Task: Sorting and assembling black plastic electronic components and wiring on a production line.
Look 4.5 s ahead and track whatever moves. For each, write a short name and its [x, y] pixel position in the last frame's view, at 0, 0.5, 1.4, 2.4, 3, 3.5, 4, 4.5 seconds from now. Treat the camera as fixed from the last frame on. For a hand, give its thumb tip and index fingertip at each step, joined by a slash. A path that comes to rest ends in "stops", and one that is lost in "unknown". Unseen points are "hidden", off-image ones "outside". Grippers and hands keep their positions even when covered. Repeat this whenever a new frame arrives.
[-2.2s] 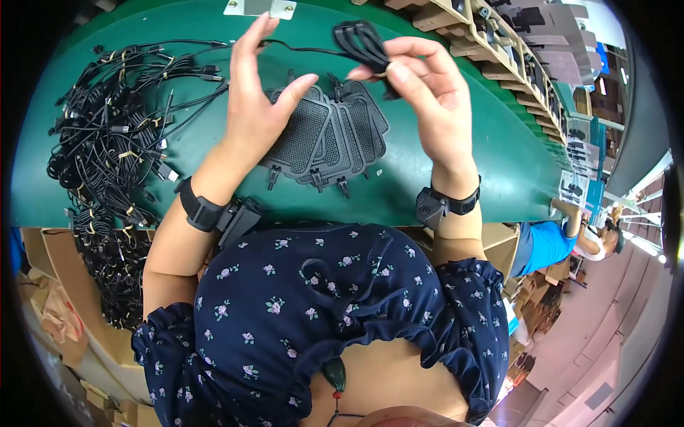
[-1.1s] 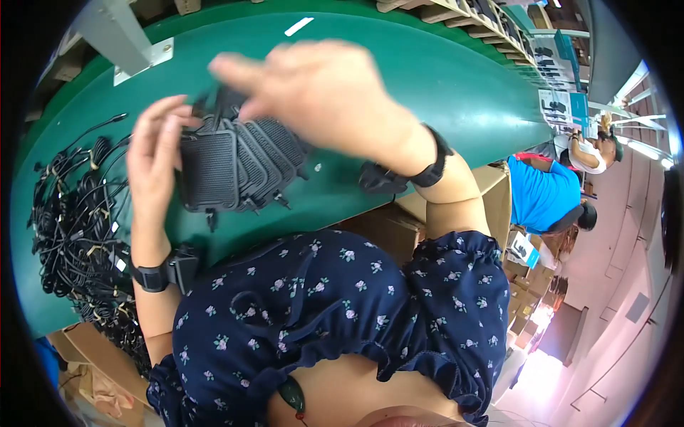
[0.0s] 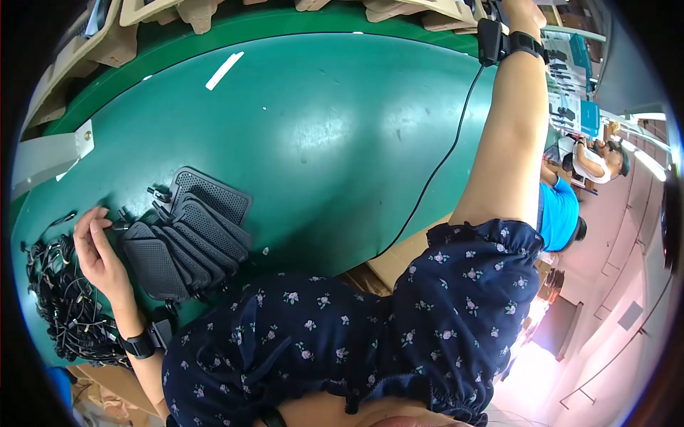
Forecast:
black textured plastic pad: [155, 267] [155, 267] [155, 267] [158, 219] [166, 83] [458, 8] hidden hidden
coiled black USB cable: hidden hidden hidden [71, 237] [78, 213] [89, 207] [82, 220] [77, 224]
left hand: [95, 223]/[98, 210] [94, 229]/[94, 215] [103, 216]/[105, 206] [98, 258]/[95, 245] [80, 214]/[64, 213] [93, 206]/[80, 200] [86, 214]/[74, 212] [81, 224]/[68, 223]
right hand: outside [492, 2]/[501, 8] [498, 15]/[494, 1] [201, 242]/[164, 219] [184, 94]/[187, 68] [499, 8]/[501, 3] outside outside

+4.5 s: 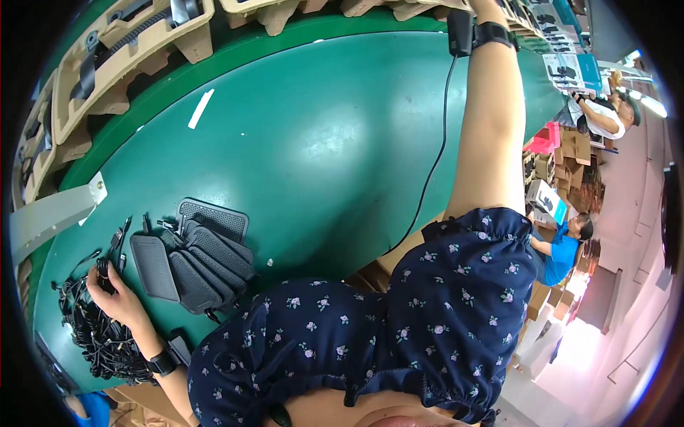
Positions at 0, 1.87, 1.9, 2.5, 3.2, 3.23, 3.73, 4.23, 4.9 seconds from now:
coiled black USB cable: [104, 270] [86, 198] [96, 211] [221, 60] outside outside hidden hidden hidden
black textured plastic pad: [154, 267] [154, 267] [154, 267] [166, 239] [156, 249] [158, 243] [153, 252] [157, 248] [159, 235]
left hand: [107, 270]/[95, 271] [145, 268]/[139, 262] [146, 267]/[140, 261] [175, 253]/[146, 232] [171, 258]/[146, 230] [171, 257]/[147, 228] [162, 264]/[142, 235] [163, 259]/[143, 233] [147, 254]/[136, 234]
right hand: outside [91, 236]/[94, 227] [106, 251]/[106, 235] [219, 87]/[210, 75] outside outside outside outside [183, 164]/[149, 161]

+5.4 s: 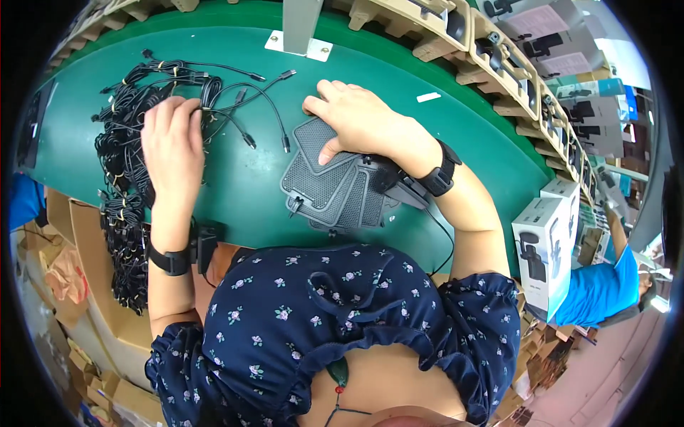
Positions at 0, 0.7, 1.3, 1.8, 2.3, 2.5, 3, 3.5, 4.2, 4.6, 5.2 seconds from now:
black textured plastic pad: [469, 120] [560, 132] [558, 135] [564, 130] [566, 137] stops
coiled black USB cable: [210, 98] [306, 95] [304, 100] [322, 100] [355, 134] [350, 119] [471, 101] [333, 125] [584, 138] [573, 129] [554, 107]
left hand: [202, 110]/[200, 99] [280, 98]/[273, 85] [286, 105]/[279, 89] [295, 110]/[302, 85] [307, 133]/[320, 118] [303, 127]/[312, 84] [383, 166]/[377, 169] [280, 79]/[286, 84] [272, 128]/[276, 120] [264, 138]/[271, 132] [252, 141]/[260, 136]
right hand: [329, 152]/[314, 109] [580, 138]/[578, 139] [576, 140]/[580, 142] [558, 141]/[561, 134] [337, 141]/[336, 85] [320, 138]/[324, 83] [448, 86]/[404, 82] [355, 159]/[347, 125] [579, 131]/[579, 127] [572, 125]/[574, 128] [553, 106]/[554, 108]

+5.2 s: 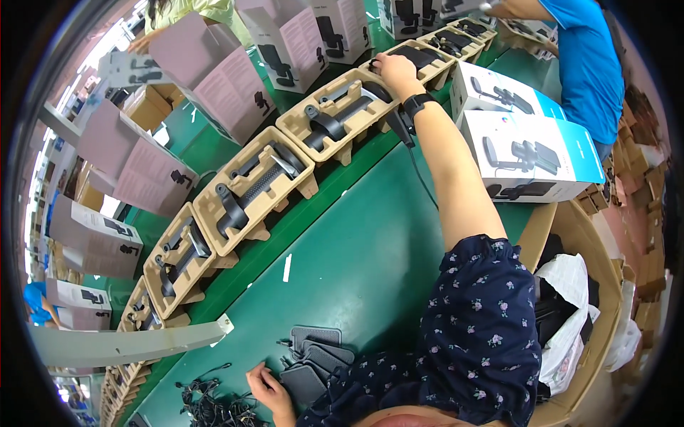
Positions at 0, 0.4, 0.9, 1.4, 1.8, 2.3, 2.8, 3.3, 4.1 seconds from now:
black textured plastic pad: [302, 384] [302, 384] [302, 384] [302, 384] [290, 389] [264, 338] [337, 234] [359, 214] [421, 66]
bunch of black cables: [216, 410] [216, 410] [216, 410] [216, 410] [216, 410] [224, 409] [222, 407] [217, 403] [228, 398]
left hand: [264, 372]/[265, 366] [263, 376]/[264, 371] [261, 378]/[257, 372] [290, 395]/[273, 393] [252, 420]/[246, 420] [271, 407]/[263, 414] [254, 415]/[244, 402] [250, 409]/[236, 400] [248, 398]/[233, 391]
right hand: [376, 64]/[380, 62] [388, 65]/[391, 60] [407, 48]/[408, 43] [312, 160]/[294, 147] [325, 378]/[294, 381] [279, 316]/[273, 307] [344, 218]/[340, 201] [366, 213]/[361, 184] [418, 38]/[425, 32]

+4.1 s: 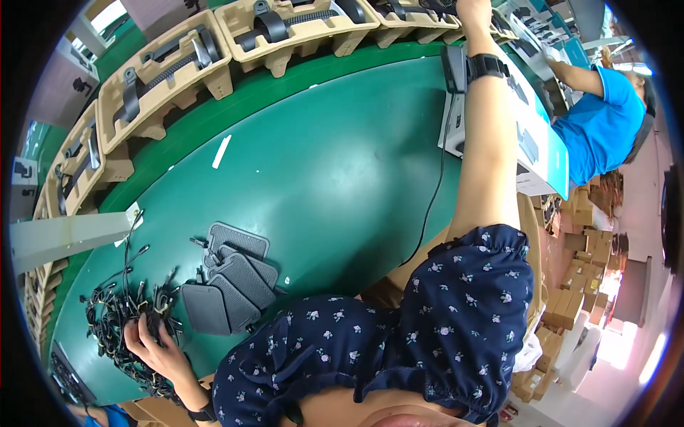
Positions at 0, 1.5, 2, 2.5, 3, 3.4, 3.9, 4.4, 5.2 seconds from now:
bunch of black cables: [134, 326] [130, 333] [128, 335] [119, 321] stops
coiled black USB cable: hidden [164, 307] [149, 288] [136, 225] [198, 155] [275, 183] outside [309, 46] outside
left hand: [156, 326]/[139, 317] [166, 327]/[133, 318] [143, 315]/[140, 314] [146, 272]/[69, 272] [229, 158]/[244, 142] [281, 185]/[281, 198] [207, 193]/[223, 187] [288, 68]/[296, 65] [191, 197]/[187, 177]
right hand: outside [176, 292]/[157, 287] [158, 268]/[149, 261] [141, 206]/[148, 207] [251, 163]/[229, 146] [310, 199]/[269, 154] outside [319, 59]/[314, 41] outside

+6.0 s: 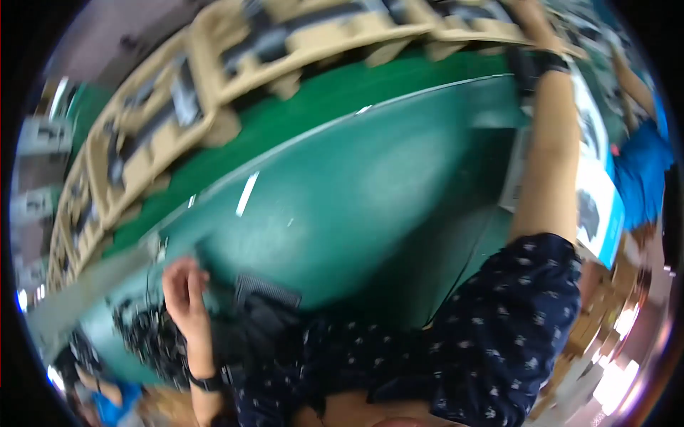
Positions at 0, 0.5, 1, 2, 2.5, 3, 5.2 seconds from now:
black textured plastic pad: [273, 319] [273, 319] [241, 310] [532, 4] [535, 14] [516, 7] hidden
left hand: [193, 274]/[188, 264] [198, 333]/[197, 326] [257, 338]/[218, 319] [188, 364]/[172, 362] [191, 354]/[194, 352] [169, 366]/[166, 363] [308, 336]/[321, 332]

